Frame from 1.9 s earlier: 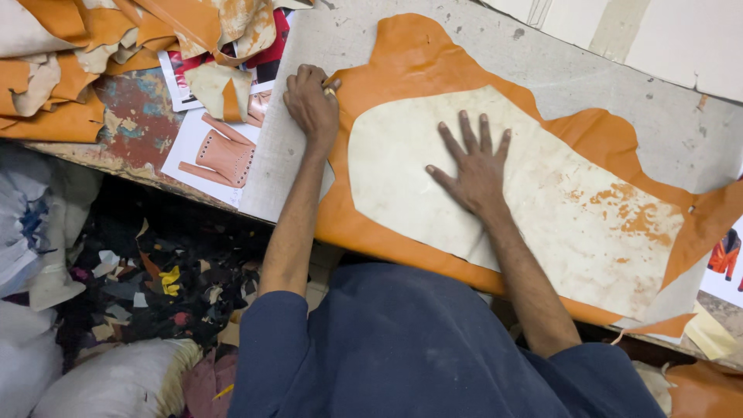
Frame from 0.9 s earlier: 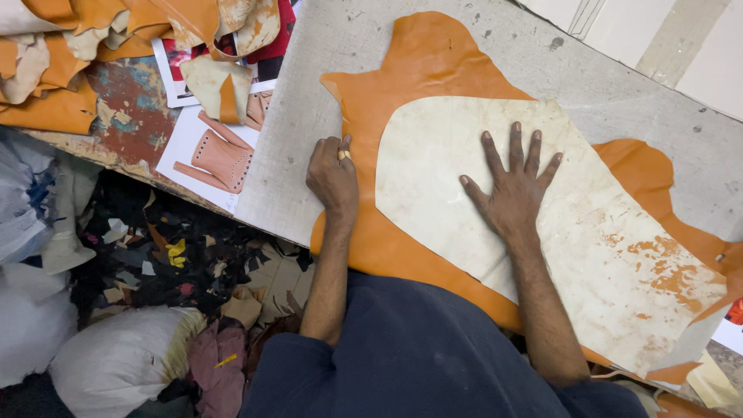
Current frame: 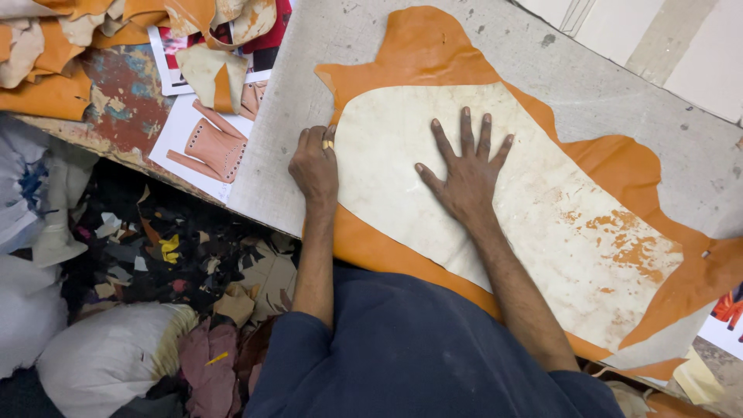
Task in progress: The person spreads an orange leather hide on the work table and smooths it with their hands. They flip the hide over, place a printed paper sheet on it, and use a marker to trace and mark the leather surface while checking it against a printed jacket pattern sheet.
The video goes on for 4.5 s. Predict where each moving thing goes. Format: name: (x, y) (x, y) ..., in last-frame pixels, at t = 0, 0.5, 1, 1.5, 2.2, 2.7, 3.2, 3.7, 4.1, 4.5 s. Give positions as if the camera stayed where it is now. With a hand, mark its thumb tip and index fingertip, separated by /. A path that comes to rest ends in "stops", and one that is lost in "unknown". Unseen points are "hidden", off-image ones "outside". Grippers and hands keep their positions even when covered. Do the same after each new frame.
orange leather hide: (424, 267) (448, 278) stops
cream leather sleeve panel: (499, 209) (505, 205) (500, 202) (493, 196) (487, 193) (480, 187) stops
left hand: (332, 130)/(326, 134) (355, 133)/(342, 110) (409, 155)/(380, 104) (410, 155)/(382, 102) (410, 157)/(380, 102) (409, 155)/(382, 101) (409, 155)/(382, 102) (410, 156)/(373, 96) (603, 244)/(642, 211) (609, 295)/(664, 231)
right hand: (415, 168)/(434, 124) (412, 163)/(431, 117) (456, 205)/(477, 164) (569, 277)/(601, 246) (574, 277)/(609, 246) (582, 273)/(618, 244) (592, 266)/(629, 237) (604, 272)/(641, 246) outside outside

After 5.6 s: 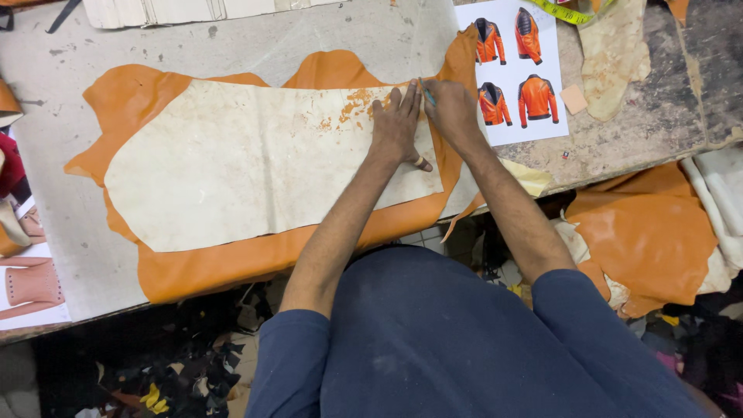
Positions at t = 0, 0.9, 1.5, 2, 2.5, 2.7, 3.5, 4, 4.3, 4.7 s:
teal utility knife: (428, 95) (456, 217) (481, 23) (456, 46) outside outside (241, 81) (249, 84) (337, 91) (382, 92)
wide orange leather offcut: hidden (457, 111) (434, 37) (419, 43) outside outside stops
left hand: (424, 177)/(416, 90) (421, 169)/(419, 87) (431, 172)/(406, 91) (431, 173)/(418, 92) (432, 172)/(420, 88) (427, 153)/(413, 83) (275, 124)/(215, 87) (275, 129)/(211, 91) (280, 130)/(202, 93) (275, 133)/(198, 94)
right hand: (428, 100)/(426, 83) (462, 231)/(457, 212) (470, 46)/(466, 44) (431, 66)/(447, 36) outside outside (205, 83)/(202, 75) (213, 83)/(210, 78) (319, 98)/(306, 93) (362, 100)/(351, 94)

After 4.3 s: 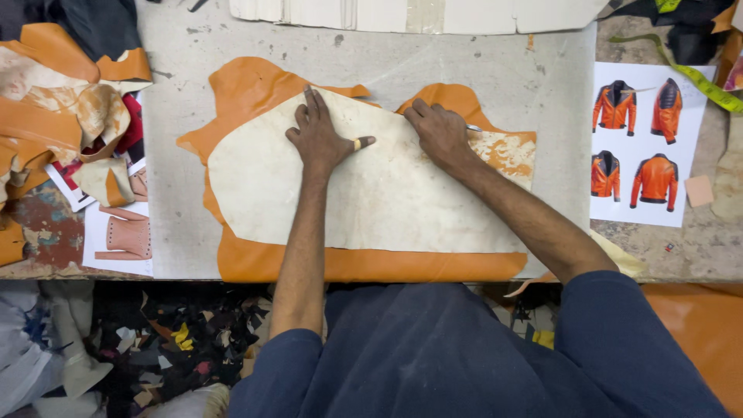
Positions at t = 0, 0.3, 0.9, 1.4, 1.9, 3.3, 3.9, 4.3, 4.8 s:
teal utility knife: (441, 120) (489, 130) (592, 133) (514, 169) (510, 187) (228, 109) (303, 90) (374, 35) (175, 62)
lobed orange leather offcut: hidden hidden hidden hidden hidden hidden (245, 90) (245, 90) (128, 164)
left hand: (374, 145)/(312, 93) (368, 146)/(307, 93) (371, 143)/(309, 87) (378, 141)/(316, 88) (382, 139)/(318, 86) (307, 173)/(259, 157) (306, 175)/(241, 145) (307, 171)/(241, 143) (304, 168)/(248, 139)
right hand: (424, 125)/(412, 118) (465, 136)/(457, 127) (562, 130)/(555, 128) (503, 170)/(511, 151) (496, 190)/(513, 169) (229, 151)/(221, 150) (278, 110)/(269, 107) (349, 66)/(344, 61) (183, 75)/(177, 63)

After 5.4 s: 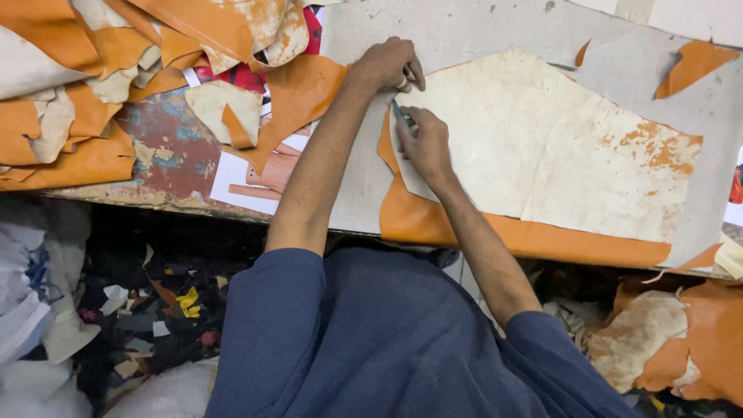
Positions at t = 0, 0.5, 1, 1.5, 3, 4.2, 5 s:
cream leather sleeve panel: (543, 151) (543, 151) (543, 151) (543, 151) (543, 151) (457, 128) outside
teal utility knife: (402, 118) (415, 187) (430, 203) (424, 176) (698, 232) (740, 179) (740, 179)
left hand: (402, 96)/(421, 84) (410, 105)/(429, 86) (421, 116)/(436, 107) (402, 187)/(419, 157) (376, 175)/(387, 153) (390, 198)/(399, 173) unknown
right hand: (400, 127)/(401, 111) (409, 187)/(409, 173) (430, 210)/(422, 197) (426, 184)/(415, 180) (717, 235)/(687, 222) (519, 162)/(532, 160) outside

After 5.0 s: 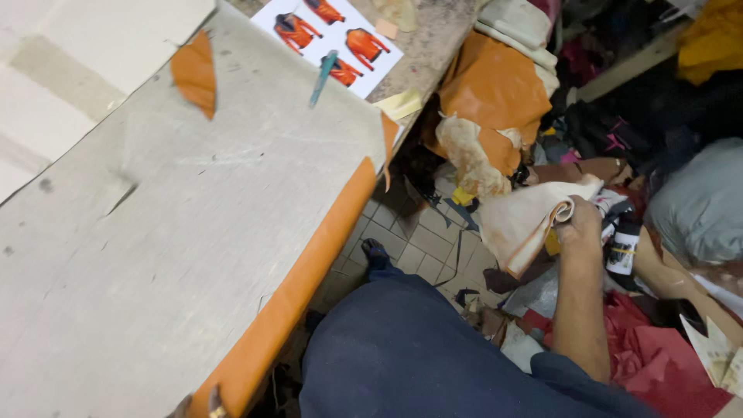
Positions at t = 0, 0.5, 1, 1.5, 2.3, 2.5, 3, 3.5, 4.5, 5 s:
orange leather hide: (296, 290) (296, 290) (295, 284) (84, 337) (191, 180) (194, 174) (283, 85) (467, 87) (213, 221) (218, 212)
cream leather sleeve panel: (532, 221) (532, 19) (509, 41) stops
right hand: (570, 185)/(571, 176) (516, 14)/(527, 11) (345, 240)/(302, 208) (275, 348)/(266, 346) (275, 99)/(271, 69) (257, 103)/(266, 73) outside outside (327, 122)/(291, 107) (334, 137)/(318, 126)

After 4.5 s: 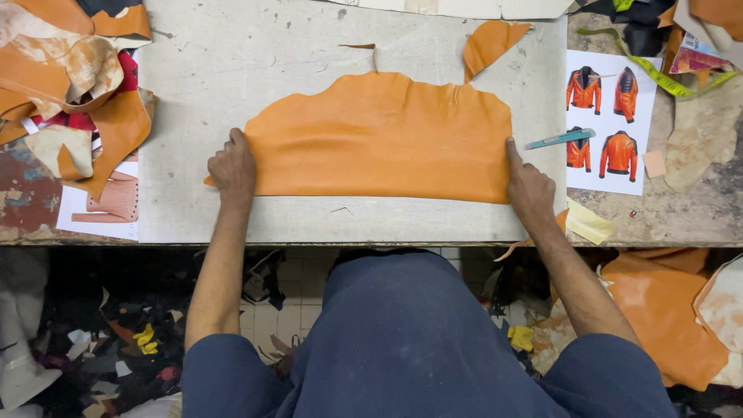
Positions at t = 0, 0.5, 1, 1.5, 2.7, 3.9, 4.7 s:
orange leather hide: (377, 142) (389, 141) (380, 142) (380, 142) (371, 160) (415, 138) (415, 138)
left hand: (241, 131)/(236, 138) (340, 127)/(311, 95) (512, 198)/(506, 150) (252, 162)/(229, 145) (229, 186)/(211, 187) (449, 187)/(449, 171) (245, 165)/(237, 149)
right hand: (520, 175)/(512, 138) (513, 190)/(513, 170) (472, 211)/(464, 194) (414, 167)/(442, 127) (492, 189)/(492, 158) (618, 66)/(623, 43) (376, 190)/(367, 169)

